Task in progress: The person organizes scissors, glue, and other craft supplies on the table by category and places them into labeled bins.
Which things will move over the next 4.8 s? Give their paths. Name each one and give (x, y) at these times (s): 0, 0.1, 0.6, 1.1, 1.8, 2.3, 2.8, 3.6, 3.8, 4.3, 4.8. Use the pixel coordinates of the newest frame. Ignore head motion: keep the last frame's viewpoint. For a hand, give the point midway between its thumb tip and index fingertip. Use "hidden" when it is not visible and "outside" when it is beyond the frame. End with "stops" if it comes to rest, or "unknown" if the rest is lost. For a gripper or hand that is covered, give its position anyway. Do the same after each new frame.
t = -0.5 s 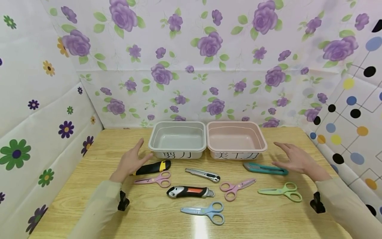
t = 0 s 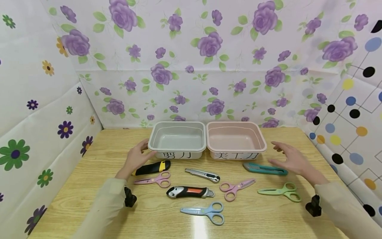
small pink scissors: (235, 189) (235, 189) (235, 189) (235, 189) (235, 189) (235, 189) (235, 189) (231, 182) (228, 179) (220, 167) (212, 157)
right hand: (266, 150) (264, 150) (256, 155) (241, 175) (235, 184) (235, 186) (235, 186) (232, 180) (230, 177) (222, 166) (214, 156)

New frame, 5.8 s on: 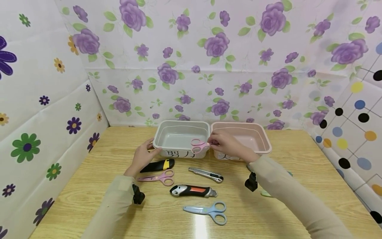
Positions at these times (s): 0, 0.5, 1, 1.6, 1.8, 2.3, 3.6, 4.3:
small pink scissors: (204, 145) (197, 142) (192, 140) (186, 137) (185, 137) (184, 137) (184, 141) (184, 146)
right hand: (206, 144) (198, 141) (194, 140) (188, 137) (187, 137) (185, 137) (184, 140) (186, 137)

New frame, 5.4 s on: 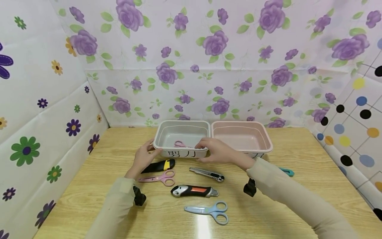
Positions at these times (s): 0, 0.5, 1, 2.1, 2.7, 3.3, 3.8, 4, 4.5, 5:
blue scissors: (209, 211) (209, 211) (209, 211) (209, 211) (210, 210) (210, 208) (211, 205) (210, 202) (206, 187) (204, 169)
right hand: (194, 153) (205, 166) (211, 184) (215, 208) (215, 211) (215, 209) (216, 205) (215, 201) (213, 187) (209, 170)

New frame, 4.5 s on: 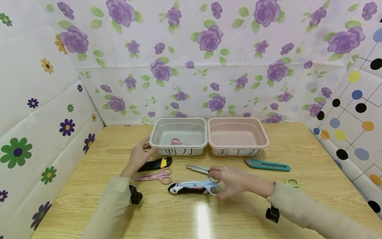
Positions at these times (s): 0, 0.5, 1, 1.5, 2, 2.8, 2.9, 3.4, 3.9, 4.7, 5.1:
blue scissors: (203, 185) (201, 167) (197, 154) (195, 144) (190, 136) (185, 132) (184, 132) (184, 131) (184, 133) (186, 138) (186, 137)
right hand: (209, 184) (205, 167) (203, 155) (200, 144) (194, 137) (188, 133) stops

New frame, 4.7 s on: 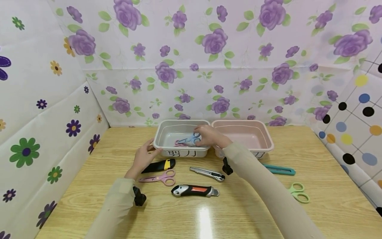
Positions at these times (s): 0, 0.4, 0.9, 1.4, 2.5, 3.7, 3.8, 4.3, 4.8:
right hand: (192, 137) (192, 137) (193, 136) (202, 136) (235, 154) (271, 172) (275, 175) (286, 187) (286, 188)

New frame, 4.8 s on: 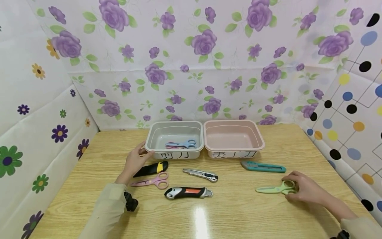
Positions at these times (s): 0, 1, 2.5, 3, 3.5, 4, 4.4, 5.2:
light green scissors: (279, 189) (276, 187) (228, 159) (219, 153) (212, 148) (207, 144) (201, 141) (192, 137)
right hand: (277, 186) (275, 185) (229, 156) (222, 150) (217, 146) (211, 142) (206, 139) (194, 135)

